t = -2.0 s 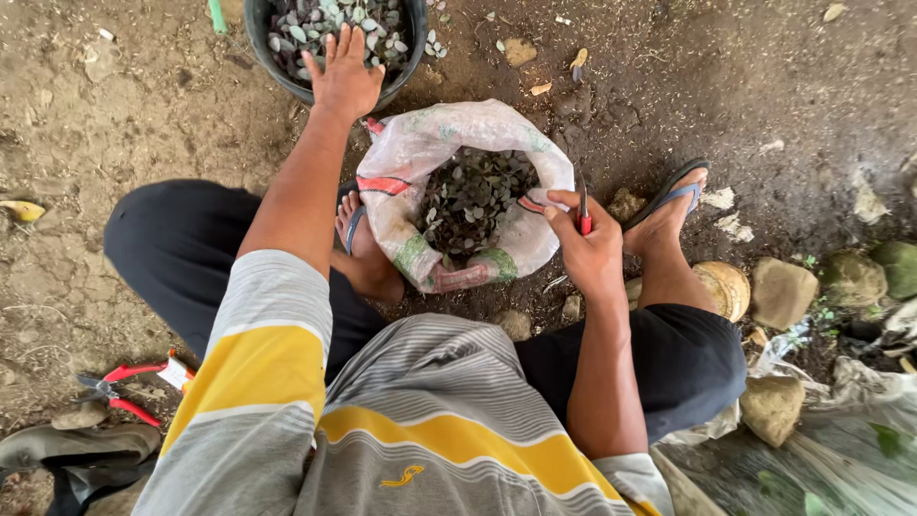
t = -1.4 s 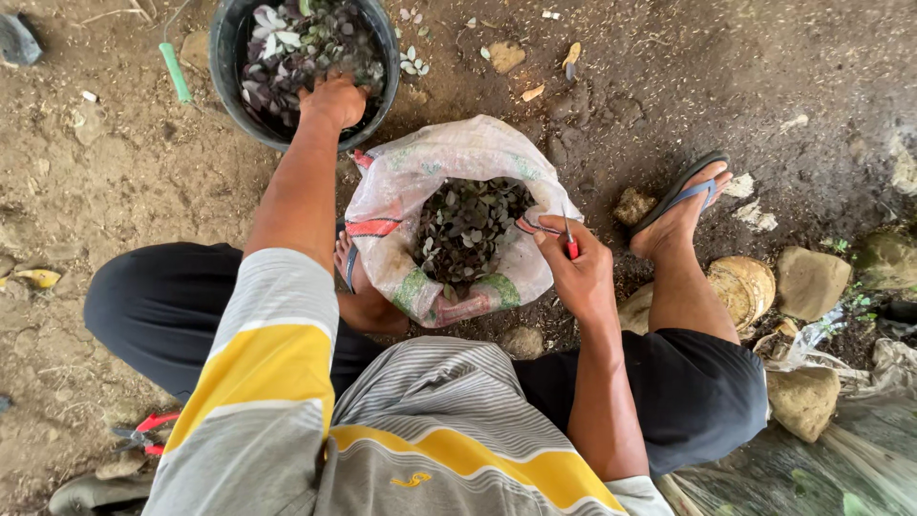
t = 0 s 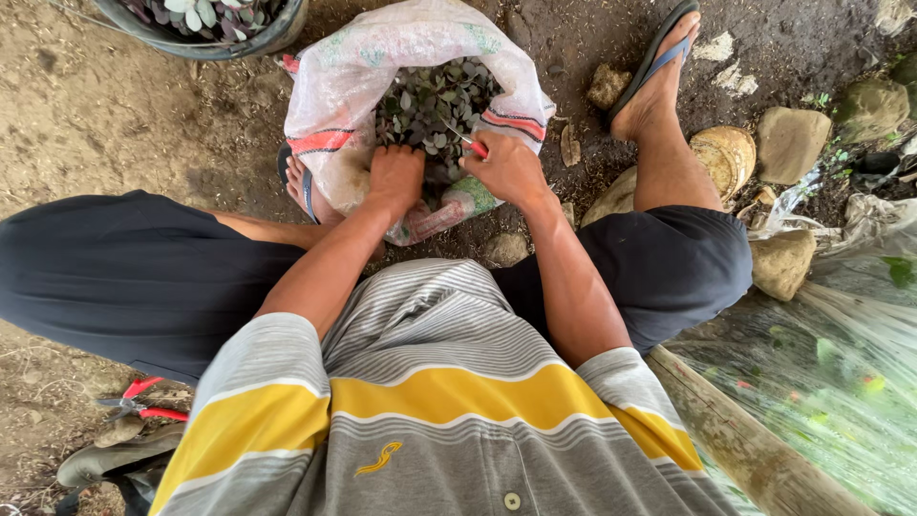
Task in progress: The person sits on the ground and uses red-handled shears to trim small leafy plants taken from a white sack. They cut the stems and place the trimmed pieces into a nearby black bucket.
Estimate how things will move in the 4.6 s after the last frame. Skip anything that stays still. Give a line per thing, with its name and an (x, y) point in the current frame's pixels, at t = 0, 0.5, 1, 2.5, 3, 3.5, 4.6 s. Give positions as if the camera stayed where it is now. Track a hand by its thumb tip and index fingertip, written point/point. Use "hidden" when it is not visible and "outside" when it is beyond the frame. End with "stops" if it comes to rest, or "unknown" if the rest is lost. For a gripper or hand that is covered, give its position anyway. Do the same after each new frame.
red-handled knife: (474, 145) (492, 131) (512, 112) (491, 127) (501, 122) (474, 131) (519, 131)
bunch of leafy plant cuttings: hidden (413, 110) (452, 126) (437, 99) (447, 170) (441, 182) (452, 183)
left hand: (412, 177)/(416, 159) (423, 144)/(414, 136) (434, 144)/(378, 96) (367, 75)/(365, 80) (443, 119)/(447, 119) (446, 126)/(448, 127) (469, 159)/(467, 143)
right hand: (468, 159)/(479, 158) (461, 144)/(466, 125) (477, 122)/(479, 121) (456, 149)/(454, 143) (477, 116)/(482, 95) (472, 133)/(465, 102) (475, 139)/(472, 136)

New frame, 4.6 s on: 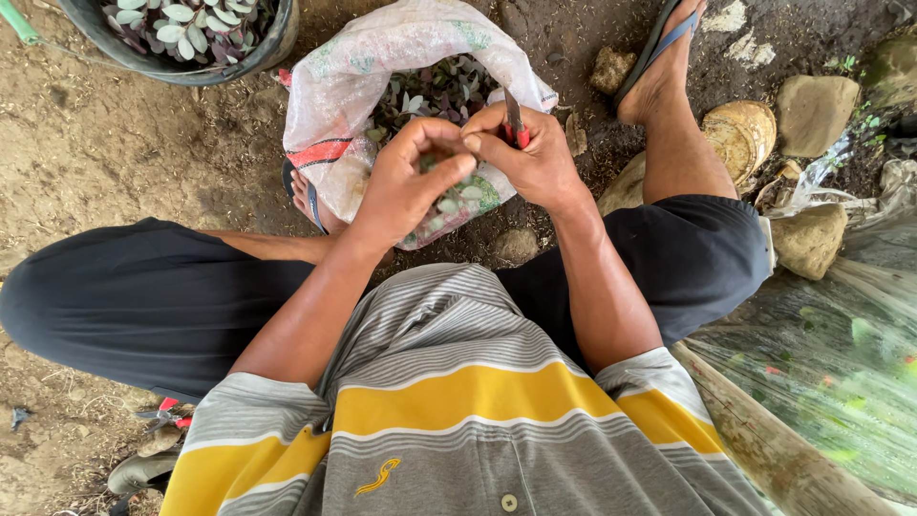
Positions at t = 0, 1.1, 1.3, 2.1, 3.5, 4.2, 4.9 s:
red-handled knife: (516, 128) (472, 151) (473, 152) (500, 134) (527, 102) (505, 125) (479, 142)
bunch of leafy plant cuttings: (450, 186) (449, 187) (450, 188) (438, 200) (380, 173) (439, 153) (424, 183)
left hand: (465, 161)/(463, 144) (450, 156)/(456, 152) (450, 156)/(457, 154) (452, 159)/(456, 162) (406, 152)/(405, 158) (450, 154)/(443, 123) (438, 137)/(441, 152)
right hand: (471, 139)/(468, 136) (460, 159)/(456, 123) (460, 159)/(455, 123) (483, 137)/(483, 117) (497, 95)/(489, 88) (462, 137)/(458, 133) (472, 144)/(461, 119)

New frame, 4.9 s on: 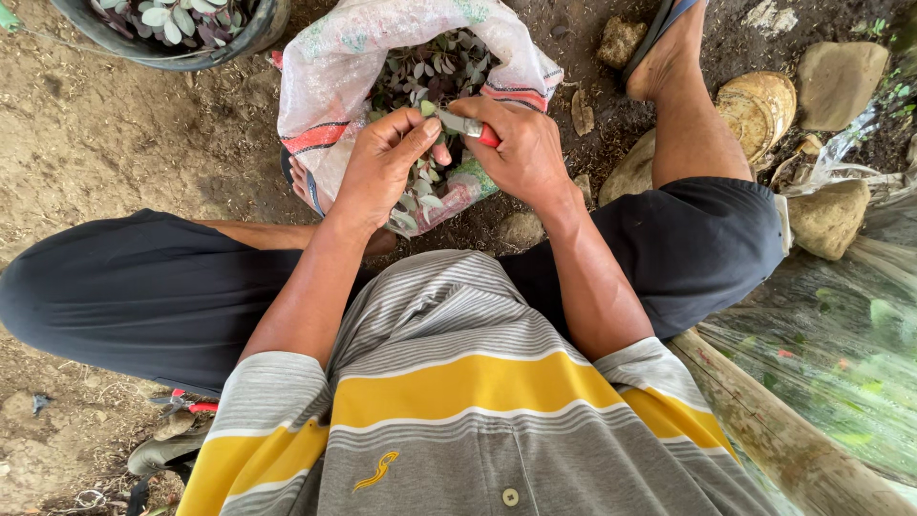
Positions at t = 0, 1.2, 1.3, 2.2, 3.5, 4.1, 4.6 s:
red-handled knife: (477, 130) (477, 132) (464, 135) (509, 110) (500, 111) (487, 115) (470, 135)
bunch of leafy plant cuttings: (421, 175) (416, 178) (416, 178) (404, 186) (419, 124) (426, 161) (432, 162)
left hand: (434, 126)/(439, 142) (434, 132)/(435, 134) (433, 133)/(435, 128) (409, 136)/(409, 146) (428, 90)/(435, 88) (446, 132)/(449, 127) (451, 138)/(451, 139)
right hand: (470, 133)/(458, 107) (475, 136)/(461, 108) (468, 137)/(453, 106) (509, 112)/(499, 91) (472, 116)/(472, 108) (482, 122)/(476, 87) (475, 144)/(458, 115)

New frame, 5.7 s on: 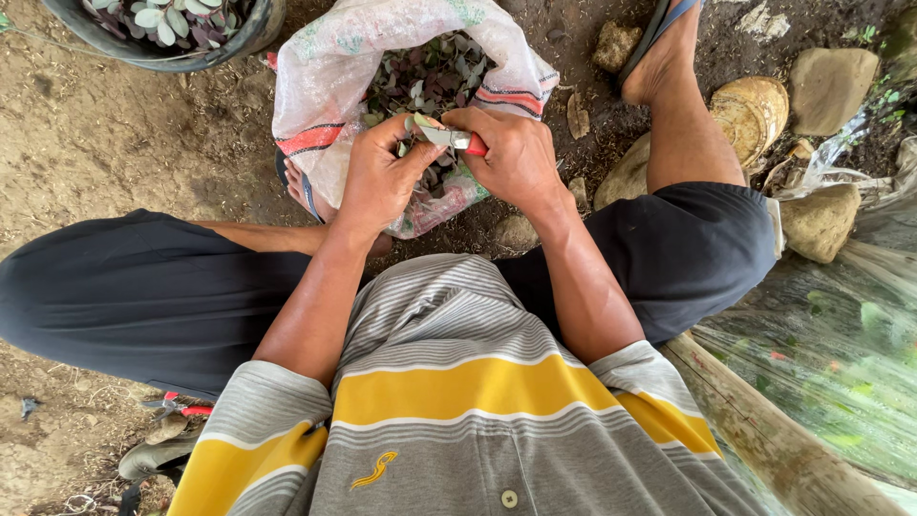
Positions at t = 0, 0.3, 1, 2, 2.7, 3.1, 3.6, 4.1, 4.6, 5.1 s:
red-handled knife: (463, 142) (465, 140) (513, 105) (502, 109) (460, 143) (512, 115) (502, 131) (469, 149) (480, 140) (526, 102)
bunch of leafy plant cuttings: (430, 169) (431, 174) (374, 138) (389, 144) (431, 168) (428, 174) (436, 181) (434, 194) (436, 205) (411, 147)
left hand: (441, 143)/(443, 138) (443, 146)/(442, 148) (375, 93)/(376, 103) (385, 98)/(383, 103) (438, 148)/(439, 139) (436, 150)/(437, 148) (459, 166)/(453, 156) (443, 153)/(449, 145) (452, 160)/(456, 158) (419, 111)/(417, 107)
right hand: (469, 144)/(451, 117) (465, 143)/(449, 118) (488, 105)/(487, 90) (473, 114)/(469, 100) (472, 146)/(446, 121) (488, 116)/(481, 96) (462, 140)/(459, 140) (463, 153)/(455, 131) (469, 135)/(458, 115) (502, 102)/(493, 84)

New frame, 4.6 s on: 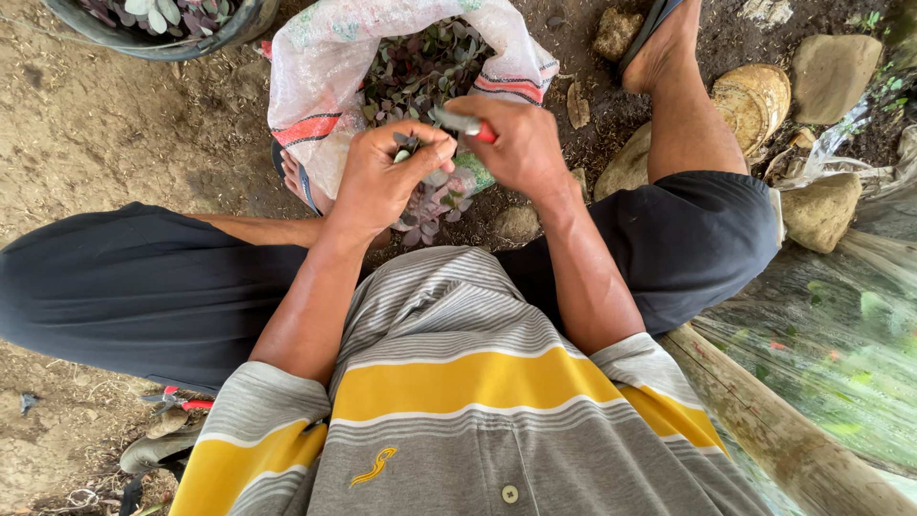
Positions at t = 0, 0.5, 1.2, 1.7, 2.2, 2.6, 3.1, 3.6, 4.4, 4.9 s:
red-handled knife: (476, 129) (523, 90) (495, 102) (463, 118) (496, 104) (466, 129) (503, 100) (522, 89) (501, 101) (497, 108)
bunch of leafy plant cuttings: (431, 196) (406, 137) (413, 142) (430, 156) (429, 161) (425, 165) (414, 174) (429, 107) (427, 130) (437, 134)
left hand: (448, 149)/(452, 147) (413, 100)/(411, 96) (430, 104)/(428, 101) (443, 122)/(440, 121) (431, 124)/(434, 121) (434, 130)/(442, 126) (426, 133)/(431, 136) (441, 104)/(425, 90) (435, 99)/(438, 107) (456, 105)/(447, 100)
right hand: (464, 124)/(453, 104) (498, 90)/(489, 70) (470, 105)/(467, 84) (459, 124)/(452, 94) (480, 104)/(484, 81) (460, 134)/(452, 103) (482, 100)/(475, 80) (494, 85)/(489, 67) (468, 120)/(474, 121) (459, 126)/(458, 127)

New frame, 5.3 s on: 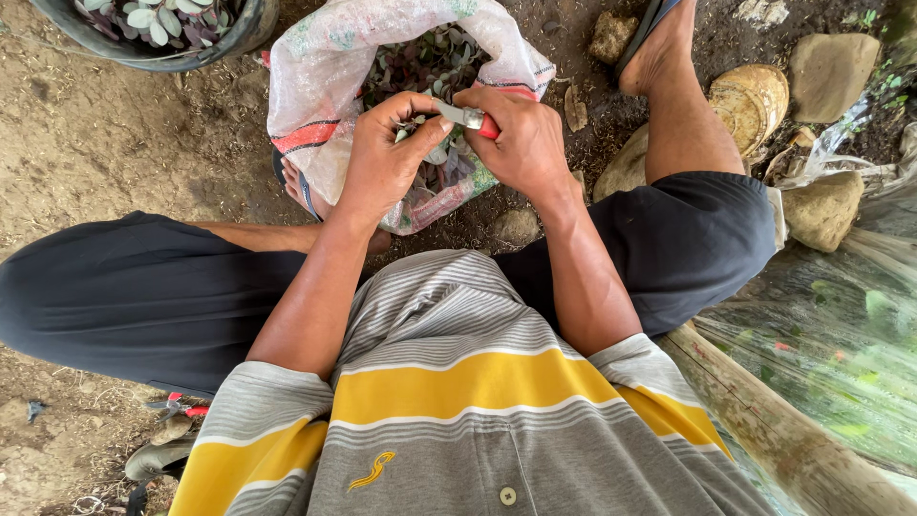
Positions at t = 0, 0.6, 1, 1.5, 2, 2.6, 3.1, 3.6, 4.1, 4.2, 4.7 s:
red-handled knife: (477, 122) (477, 127) (518, 117) (504, 115) (507, 111) (470, 133) (537, 95) (531, 100) (490, 105) (494, 107) (489, 112)
bunch of leafy plant cuttings: (437, 155) (441, 163) (442, 170) (433, 143) (425, 150) (433, 164) (401, 141) (441, 111) (415, 130) (413, 133) (431, 146)
left hand: (450, 124)/(446, 119) (452, 131)/(451, 128) (453, 142)/(456, 137) (471, 154)/(444, 120) (452, 133)/(440, 121) (448, 139)/(447, 130) (401, 106)/(399, 110) (447, 82)/(440, 78) (430, 96)/(427, 96) (430, 99)/(427, 99) (438, 100)/(436, 93)
right hand: (472, 128)/(461, 96) (466, 129)/(458, 104) (467, 128)/(461, 111) (469, 120)/(471, 123) (480, 108)/(476, 93) (465, 140)/(456, 117) (507, 94)/(503, 77) (503, 97)/(498, 77) (457, 115)/(456, 96) (458, 117)/(460, 114) (451, 116)/(450, 119)

